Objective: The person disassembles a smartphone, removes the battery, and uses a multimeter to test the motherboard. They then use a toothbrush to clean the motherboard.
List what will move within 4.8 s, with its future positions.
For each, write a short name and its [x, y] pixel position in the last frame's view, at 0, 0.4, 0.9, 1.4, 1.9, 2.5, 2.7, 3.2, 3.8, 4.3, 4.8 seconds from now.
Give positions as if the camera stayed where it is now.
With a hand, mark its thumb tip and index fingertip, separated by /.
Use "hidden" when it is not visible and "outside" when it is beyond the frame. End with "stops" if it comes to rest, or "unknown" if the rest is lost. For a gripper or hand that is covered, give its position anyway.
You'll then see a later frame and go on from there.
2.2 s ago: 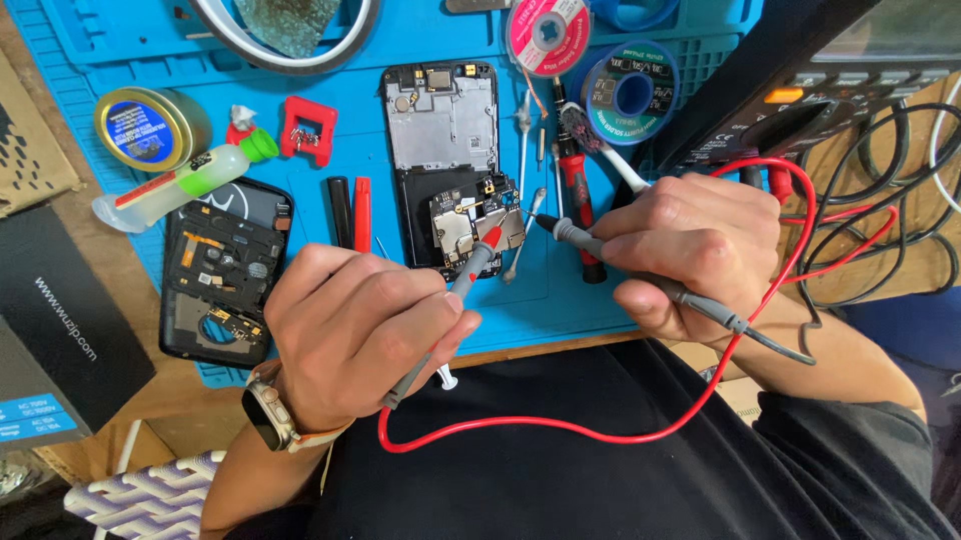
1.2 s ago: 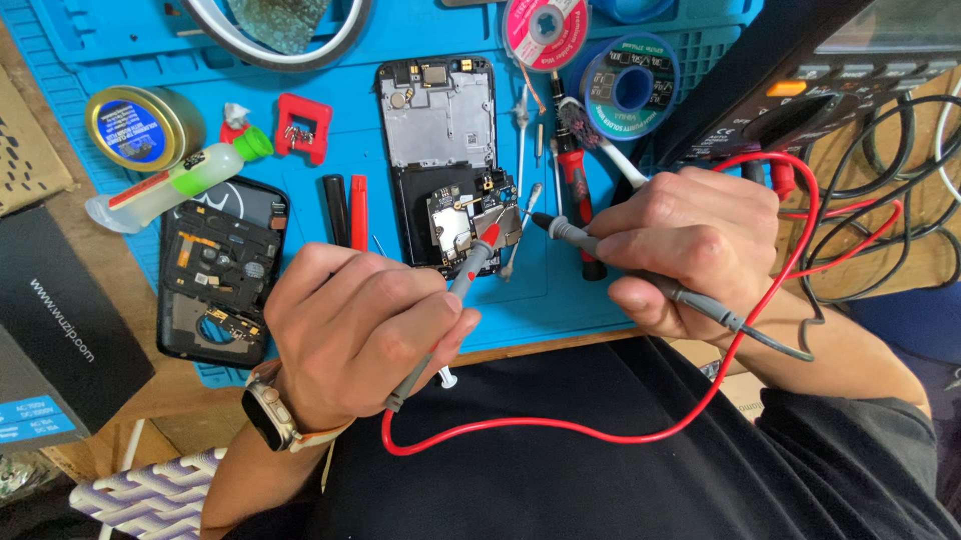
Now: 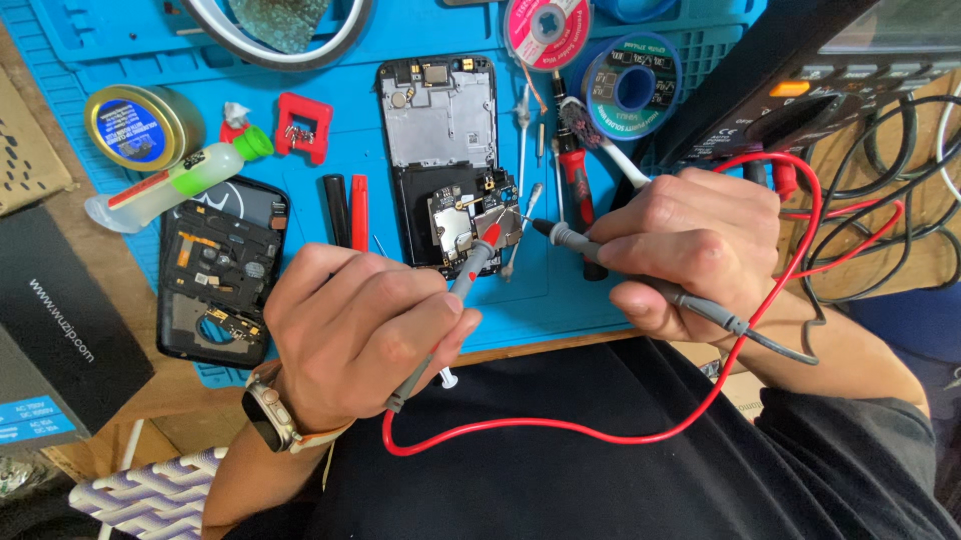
red-tipped multimeter probe: [455, 294] [441, 317] [395, 447] [370, 529] [547, 521] [554, 442] stops
black-tipped multimeter probe: [655, 282] [661, 309] [670, 373] [661, 489] [614, 464] [626, 436] [616, 433] [595, 478] [597, 342] stops
phone motherboard: [473, 219] [473, 219] [473, 219] [473, 219] [473, 219] [473, 219] [473, 219] [479, 221] [469, 215] [462, 235] [467, 324]
left hand: [470, 307]/[453, 300] [466, 318]/[439, 319] [436, 412]/[428, 394] [408, 479]/[413, 478] [521, 479]/[569, 453] [491, 285]/[497, 217] [483, 277]/[488, 217] [480, 282]/[471, 228] [470, 272]/[436, 221] [441, 296]/[480, 291] [423, 437]/[416, 446]
right hand: [632, 297]/[610, 249] [639, 313]/[611, 270] [645, 330]/[606, 270] [601, 359]/[616, 356] [541, 357]/[534, 335] [566, 321]/[550, 304] [567, 328]/[545, 312] [551, 397]/[559, 362] [636, 384]/[644, 391] [680, 511]/[713, 509] outside/[722, 538]

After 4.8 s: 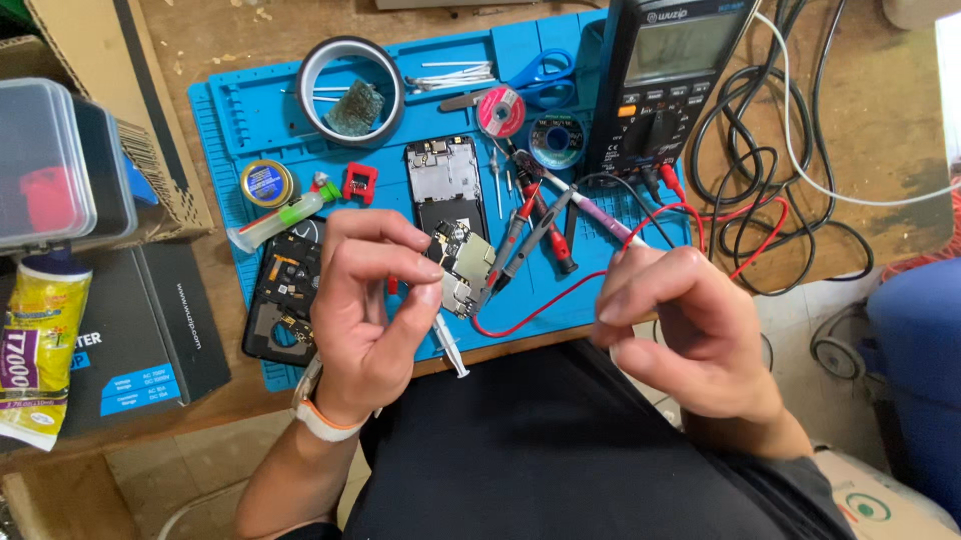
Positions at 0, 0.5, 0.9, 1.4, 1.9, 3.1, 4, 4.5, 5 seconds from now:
phone motherboard: [461, 267] [497, 304] [545, 333] [482, 282] [399, 231] [437, 237] [450, 252] [453, 256] [467, 276]
pink and white toothbrush: [598, 214] [598, 214] [598, 214] [607, 223] [594, 224] [622, 258] [689, 245] [648, 296] [585, 247]
left hand: [430, 278]/[425, 273] [457, 324]/[455, 330] [536, 388]/[546, 274] [504, 328]/[461, 238] [334, 235]/[399, 232] [447, 287]/[390, 204] [460, 299]/[405, 212] [457, 310]/[414, 209] [467, 343]/[432, 227]
right hand: [623, 351]/[621, 319] [510, 313]/[552, 316] [560, 323]/[602, 336] [587, 230]/[610, 219] [596, 232]/[619, 233] [632, 275]/[632, 290] [697, 257]/[700, 245] [659, 294]/[653, 309] [593, 258]/[607, 242]

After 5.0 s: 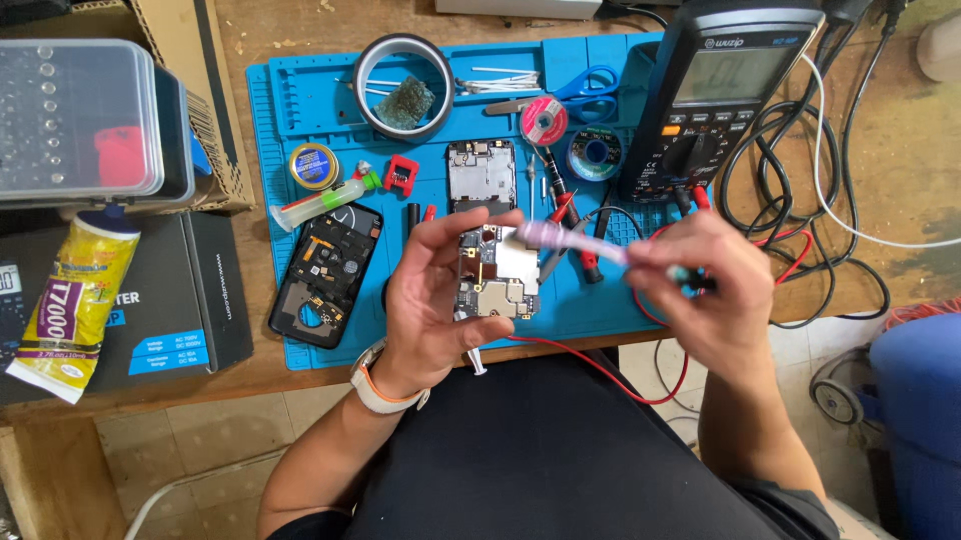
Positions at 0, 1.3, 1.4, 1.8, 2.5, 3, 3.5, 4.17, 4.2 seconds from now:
pink and white toothbrush: [619, 255] [588, 265] [588, 259] [593, 261] [588, 304] [658, 240] [573, 263] [564, 209] [568, 207]
left hand: [505, 333]/[479, 219] [506, 330]/[487, 217] [508, 335]/[486, 218] [518, 347]/[485, 212] [528, 327]/[486, 208] [504, 353]/[487, 223] [481, 343]/[474, 220] [510, 312]/[472, 223] [511, 314]/[472, 220]
right hand: [625, 266]/[642, 251] [584, 274]/[606, 264] [589, 269]/[611, 261] [593, 268]/[602, 257] [582, 312]/[587, 301] [602, 271]/[617, 240] [518, 267]/[527, 251] [524, 241]/[531, 243] [523, 239]/[529, 242]

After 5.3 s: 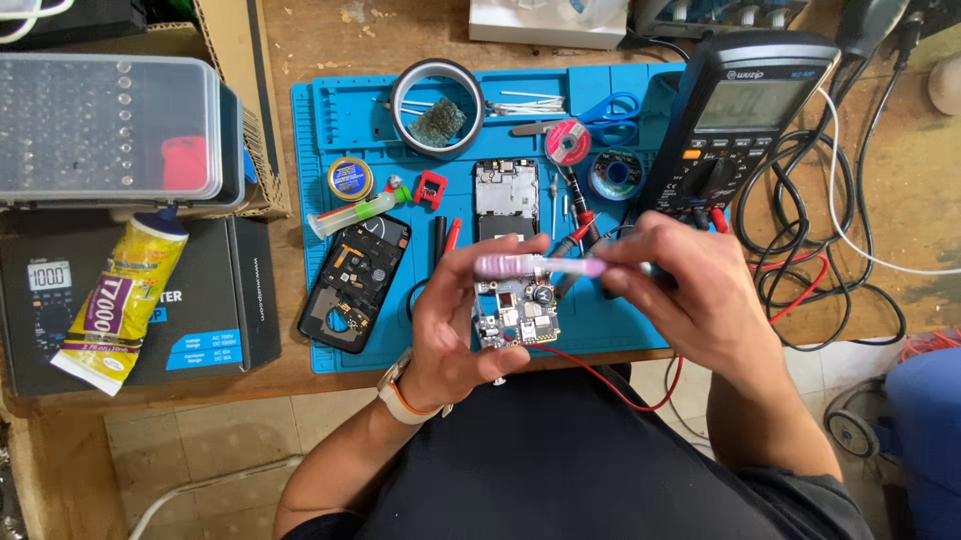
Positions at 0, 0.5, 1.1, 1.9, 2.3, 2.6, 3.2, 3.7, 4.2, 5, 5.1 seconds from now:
phone motherboard: [515, 305] [518, 303] [510, 300] [516, 288] [511, 289] [475, 286] [475, 291] [482, 298] [487, 300] [470, 281] [482, 285]
pink and white toothbrush: [592, 267] [601, 256] [630, 259] [605, 306] [596, 295] [656, 216] [544, 351] [619, 316] [599, 270] [664, 258] [626, 271]
left hand: [533, 363]/[512, 236] [530, 363]/[511, 238] [510, 355]/[500, 239] [522, 347]/[503, 237] [524, 356]/[496, 230] [436, 335]/[485, 217] [430, 325]/[509, 224] [472, 359]/[490, 231] [528, 358]/[491, 234] [462, 329]/[469, 205] [480, 340]/[489, 211]
right hand: [603, 274]/[592, 256] [610, 264]/[605, 241] [638, 262]/[647, 244] [619, 314]/[619, 291] [610, 298]/[594, 283] [626, 234]/[622, 218] [515, 338]/[490, 311] [593, 308]/[556, 248] [598, 273]/[605, 256] [595, 262]/[611, 223] [559, 284]/[561, 235]

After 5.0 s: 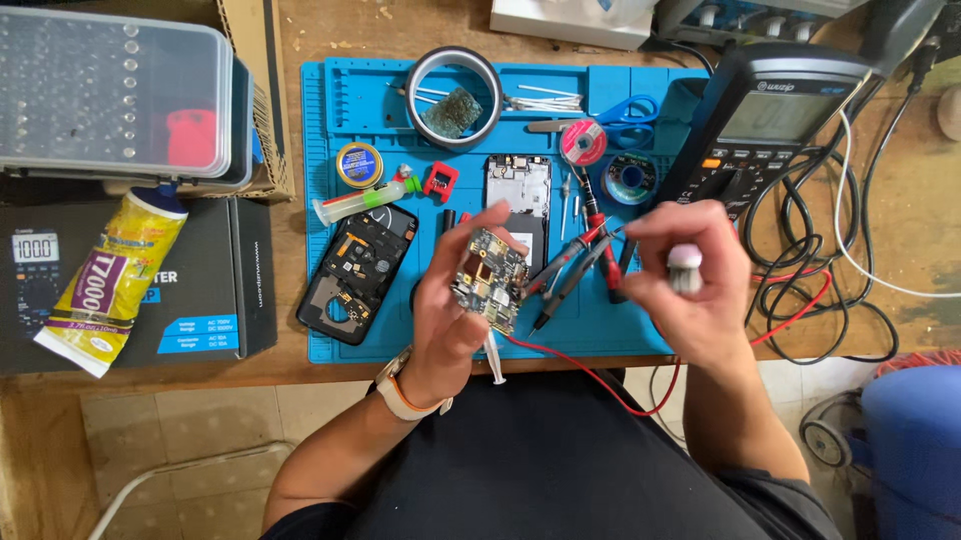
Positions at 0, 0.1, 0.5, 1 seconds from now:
phone motherboard: [490, 279] [502, 284] [520, 295] [515, 291]
pink and white toothbrush: [685, 267] [648, 279] [573, 312] [572, 298]
left hand: [483, 329]/[490, 201] [501, 341]/[510, 208] [502, 343]/[543, 221] [510, 349]/[520, 222]
right hand: [614, 267]/[633, 229] [577, 288]/[582, 237] [547, 332]/[534, 300] [542, 320]/[535, 288]

